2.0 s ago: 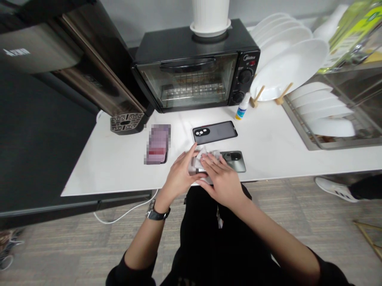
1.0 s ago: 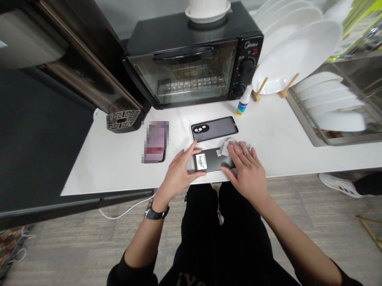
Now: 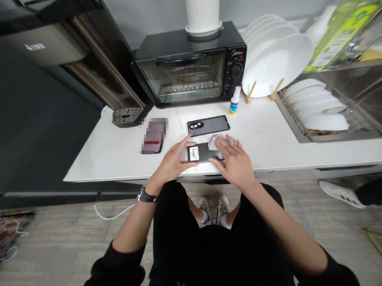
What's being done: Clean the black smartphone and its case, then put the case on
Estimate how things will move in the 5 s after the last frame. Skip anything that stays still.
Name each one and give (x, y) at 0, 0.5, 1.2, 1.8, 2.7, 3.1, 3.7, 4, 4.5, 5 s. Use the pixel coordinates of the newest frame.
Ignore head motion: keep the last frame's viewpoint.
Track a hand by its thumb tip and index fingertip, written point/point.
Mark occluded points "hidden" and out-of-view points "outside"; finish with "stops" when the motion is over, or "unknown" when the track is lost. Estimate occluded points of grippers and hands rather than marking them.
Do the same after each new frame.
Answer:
light grey cleaning cloth: (218, 145) (198, 155) (195, 150) (223, 147) (220, 146) (191, 155) (218, 144) (196, 149) (222, 148) (194, 156)
right hand: (208, 161)/(213, 142) (194, 179)/(195, 157) (182, 173)/(192, 148) (216, 165)/(222, 141) (213, 163)/(221, 142) (175, 181)/(186, 154) (206, 163)/(219, 139) (178, 175)/(192, 147) (212, 167)/(224, 142) (179, 178)/(191, 152)

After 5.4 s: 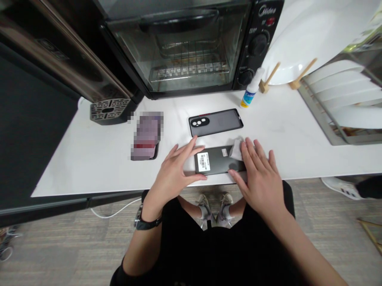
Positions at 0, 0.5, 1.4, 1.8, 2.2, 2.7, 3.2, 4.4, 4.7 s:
light grey cleaning cloth: (239, 151) (202, 165) (209, 165) (239, 149) (204, 164) (220, 148) (233, 156) (201, 156) (216, 164)
right hand: (228, 172)/(242, 142) (186, 199)/(199, 161) (191, 201)/(201, 162) (220, 169)/(238, 140) (186, 197)/(199, 159) (201, 169)/(219, 136) (218, 186)/(232, 148) (185, 171)/(205, 137) (204, 198)/(211, 165)

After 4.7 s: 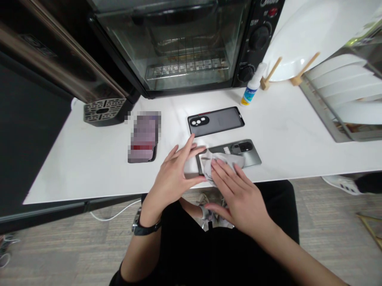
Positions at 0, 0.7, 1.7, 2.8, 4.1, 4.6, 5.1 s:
light grey cleaning cloth: (217, 164) (211, 165) (244, 158) (207, 158) (245, 150) (225, 167) (206, 158)
left hand: (207, 177)/(197, 133) (204, 175)/(200, 136) (206, 177)/(202, 137) (201, 175)/(197, 135) (207, 175)/(198, 133) (205, 175)/(199, 134) (199, 174)/(200, 136)
right hand: (206, 201)/(212, 165) (200, 207)/(207, 167) (231, 182)/(244, 151) (187, 187)/(203, 152) (229, 170)/(243, 141) (208, 204)/(216, 165) (182, 198)/(201, 154)

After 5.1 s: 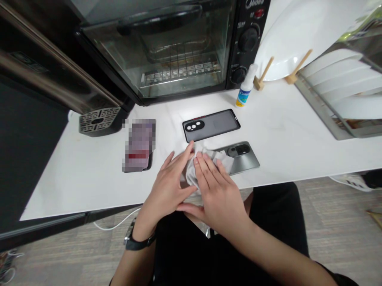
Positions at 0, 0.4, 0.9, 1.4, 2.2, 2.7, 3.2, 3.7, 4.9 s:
light grey cleaning cloth: (202, 164) (245, 165) (206, 172) (230, 157) (206, 172) (203, 171) (245, 159) (242, 158) (212, 169)
left hand: (197, 181)/(195, 142) (204, 181)/(194, 141) (197, 179)/(193, 141) (203, 181)/(194, 140) (197, 179)/(195, 141) (197, 179)/(195, 142) (207, 178)/(199, 151) (207, 177)/(201, 158) (208, 179)/(202, 155)
right hand: (179, 208)/(198, 160) (235, 189)/(243, 155) (191, 209)/(197, 173) (215, 178)/(223, 148) (195, 200)/(200, 164) (189, 203)/(196, 166) (239, 171)/(241, 148) (245, 167)/(243, 144) (204, 201)/(209, 161)

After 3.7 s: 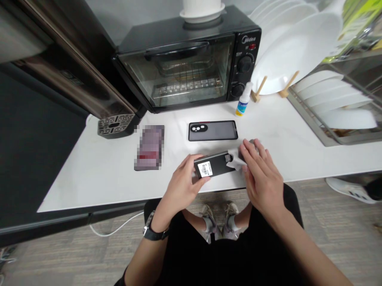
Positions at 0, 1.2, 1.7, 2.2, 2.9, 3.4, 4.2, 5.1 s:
black smartphone: (223, 163) (227, 157) (224, 161) (225, 159) (225, 158) (226, 155) (227, 157) (225, 158)
light grey cleaning cloth: (241, 159) (214, 169) (229, 159) (239, 155) (239, 152) (209, 167) (212, 167) (228, 153)
left hand: (209, 177)/(204, 159) (210, 179)/(206, 156) (204, 174)/(205, 169) (205, 172)/(205, 168) (205, 171)/(203, 169) (199, 174)/(201, 170) (201, 173)/(202, 169) (205, 171)/(203, 168)
right hand: (244, 167)/(241, 146) (207, 198)/(212, 161) (215, 177)/(215, 153) (226, 165)/(236, 141) (223, 160)/(230, 141) (193, 182)/(201, 157) (206, 169)/(209, 159) (232, 141)/(235, 154)

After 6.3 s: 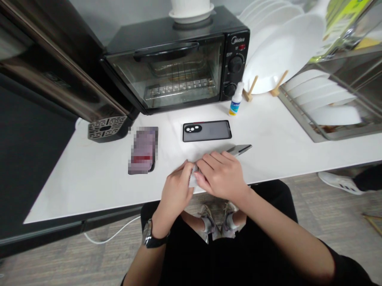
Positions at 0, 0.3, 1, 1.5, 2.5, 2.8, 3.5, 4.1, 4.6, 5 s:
black smartphone: (223, 156) (220, 158) (220, 156) (219, 153) (219, 155) (217, 155) (216, 154) (218, 153) (218, 155) (215, 155)
light grey cleaning cloth: (196, 173) (226, 153) (228, 149) (194, 167) (225, 144) (184, 172) (181, 174) (199, 160) (226, 143) (177, 176)
left hand: (191, 175)/(197, 173) (200, 171)/(199, 169) (198, 170)/(196, 170) (193, 171)/(194, 169) (197, 169)/(195, 170) (189, 173)/(194, 176) (188, 173)/(193, 177) (194, 172)/(195, 171) (197, 169)/(195, 170) (188, 174)/(191, 177)
right hand: (194, 168)/(202, 170) (228, 141)/(229, 153) (231, 137)/(230, 149) (194, 159)/(201, 160) (227, 137)/(225, 144) (182, 168)/(184, 159) (180, 168)/(180, 160) (199, 155)/(195, 148) (226, 134)/(224, 144) (174, 170)/(176, 162)

